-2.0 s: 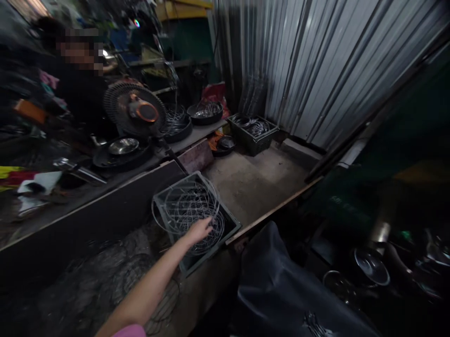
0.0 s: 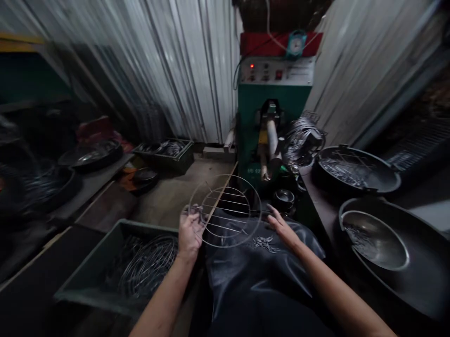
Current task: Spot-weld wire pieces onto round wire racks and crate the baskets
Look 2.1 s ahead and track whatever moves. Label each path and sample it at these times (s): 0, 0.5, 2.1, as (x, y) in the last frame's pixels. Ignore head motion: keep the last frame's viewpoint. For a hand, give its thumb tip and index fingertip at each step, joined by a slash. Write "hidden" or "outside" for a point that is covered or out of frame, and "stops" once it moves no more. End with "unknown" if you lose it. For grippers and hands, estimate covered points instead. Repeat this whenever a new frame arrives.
round wire rack: (226, 211) (281, 217) (269, 222)
left hand: (197, 215)/(193, 207) (188, 266)/(193, 256) (173, 236)/(170, 233)
right hand: (267, 214)/(264, 205) (297, 218)/(299, 210) (294, 213)/(291, 208)

